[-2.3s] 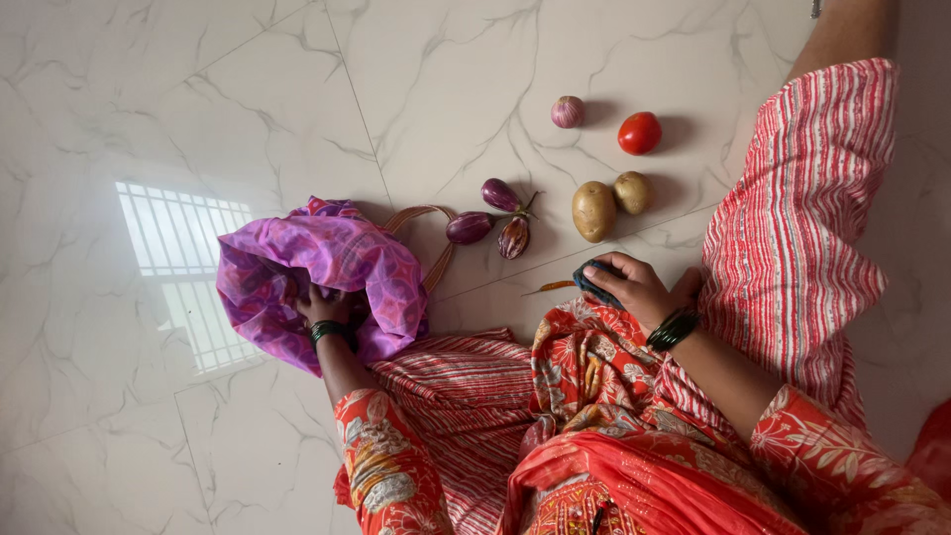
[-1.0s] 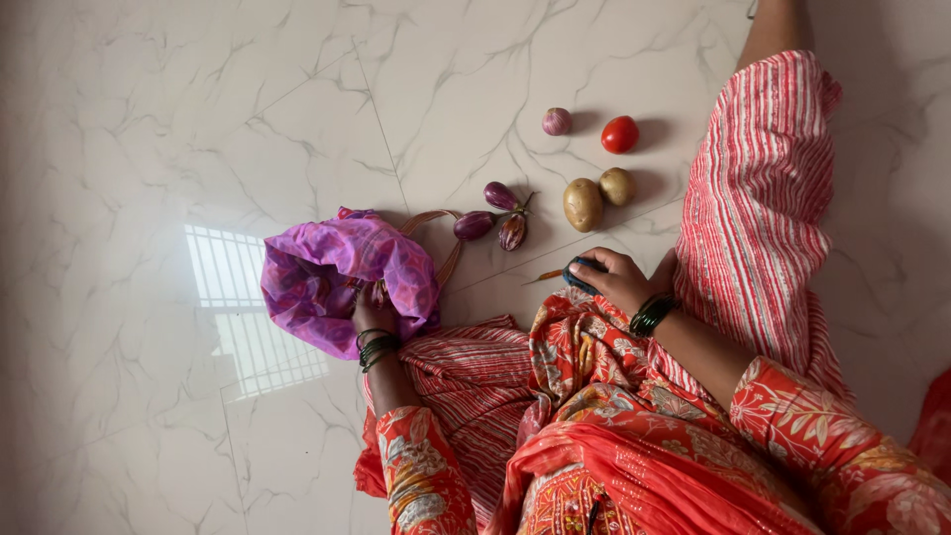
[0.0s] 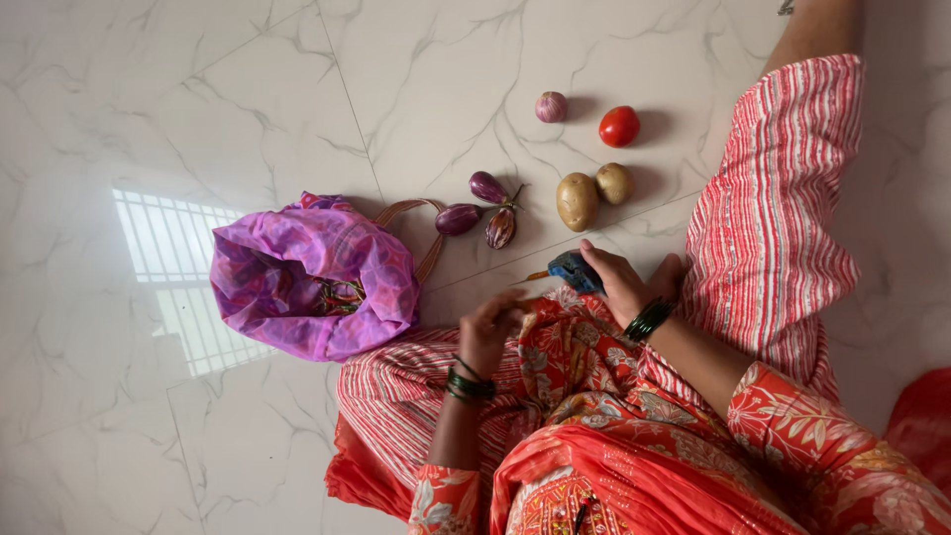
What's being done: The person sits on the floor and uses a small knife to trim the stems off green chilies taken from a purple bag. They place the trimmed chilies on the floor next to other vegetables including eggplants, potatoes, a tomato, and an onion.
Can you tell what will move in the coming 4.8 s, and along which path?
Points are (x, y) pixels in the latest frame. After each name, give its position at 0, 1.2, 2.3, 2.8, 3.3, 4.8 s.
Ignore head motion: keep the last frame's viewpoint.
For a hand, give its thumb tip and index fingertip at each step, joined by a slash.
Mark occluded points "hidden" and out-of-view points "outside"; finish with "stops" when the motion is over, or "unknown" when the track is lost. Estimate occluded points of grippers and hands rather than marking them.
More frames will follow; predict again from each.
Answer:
blue cloth: (574, 270) (556, 298) (557, 297) (555, 291) (551, 292) (560, 285)
orange-green chili: hidden (528, 305) (531, 287) (525, 286) (521, 290) (531, 274)
left hand: (520, 310)/(524, 291) (539, 301)/(535, 298) (538, 290)/(534, 284) (530, 285)/(524, 283) (529, 291)/(530, 282) (520, 275)/(515, 278)
right hand: (589, 245)/(568, 260) (547, 304)/(538, 294) (550, 291)/(543, 279) (552, 288)/(542, 279) (547, 292)/(537, 278) (556, 280)/(548, 269)

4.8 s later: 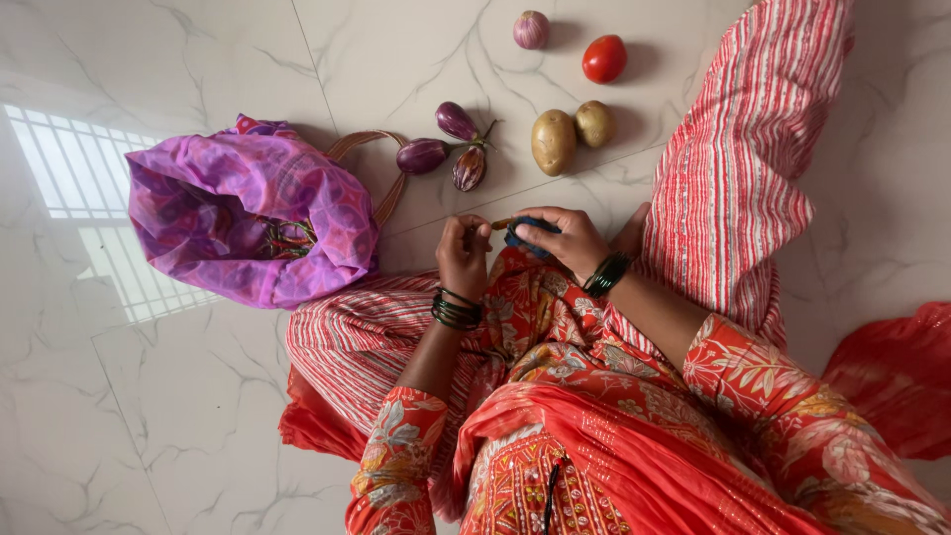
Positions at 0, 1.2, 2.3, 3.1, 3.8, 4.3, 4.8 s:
blue cloth: (528, 236) (556, 205) (543, 212) (549, 213) (530, 246) (530, 248) (522, 245)
green chili: hidden hidden (302, 224) (260, 215) (507, 243) (507, 244) (499, 242)
left hand: (487, 225)/(482, 227) (476, 217)/(471, 222) (288, 224)/(278, 229) (256, 234)/(253, 223) (506, 241)/(510, 234) (510, 242)/(507, 239) (495, 239)/(492, 244)
right hand: (524, 230)/(515, 220) (552, 196)/(548, 190) (538, 200)/(535, 195) (544, 202)/(538, 198) (526, 245)/(513, 230) (523, 247)/(514, 236) (514, 248)/(508, 234)

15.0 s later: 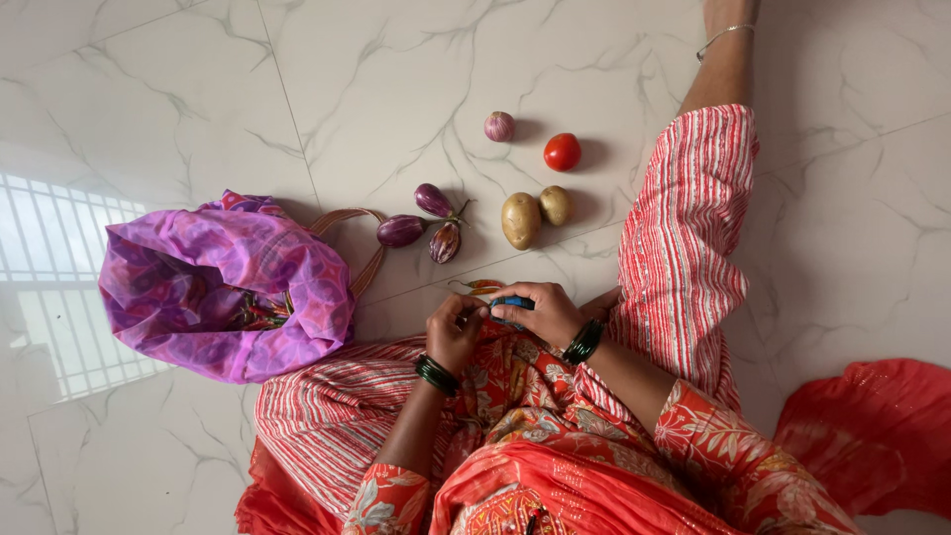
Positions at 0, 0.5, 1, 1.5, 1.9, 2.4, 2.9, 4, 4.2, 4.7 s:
blue cloth: (511, 305) (521, 274) (552, 245) (546, 260) (526, 270) (533, 266) (517, 268) (522, 263) (519, 261) (492, 305)
purple cloth bag: (226, 291) (226, 291) (226, 291) (260, 298) (264, 282) (259, 265) (243, 269) (234, 268) stops
green chili: (483, 309) (489, 273) (486, 259) stops
left hand: (484, 309)/(479, 306) (478, 278)/(472, 276) (449, 256)/(443, 241) (257, 272)/(255, 268) (389, 250)/(389, 246) (332, 242)/(294, 252) (296, 254)/(278, 251) (377, 257)/(375, 244) (475, 304)/(487, 290) (474, 307)/(478, 293)
right hand: (495, 313)/(494, 298) (508, 281)/(506, 270) (544, 236)/(546, 228) (539, 252)/(538, 243) (519, 262)/(516, 253) (526, 261)/(522, 253) (507, 268)/(507, 258) (529, 236)/(509, 247) (526, 237)/(507, 248) (491, 303)/(476, 290)

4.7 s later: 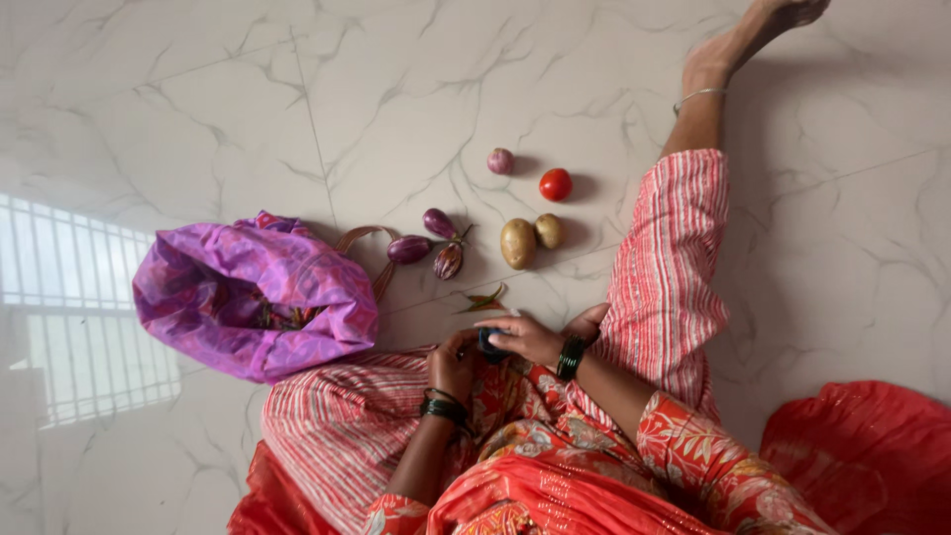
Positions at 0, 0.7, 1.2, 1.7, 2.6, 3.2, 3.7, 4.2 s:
blue cloth: (490, 343) (491, 337) (492, 336) (495, 339) (492, 331) (505, 329) stops
left hand: (473, 345)/(477, 331) (476, 344)/(474, 336) (460, 334)/(458, 334) (483, 346)/(475, 343) (473, 334)/(470, 329) (474, 333)/(471, 334) stops

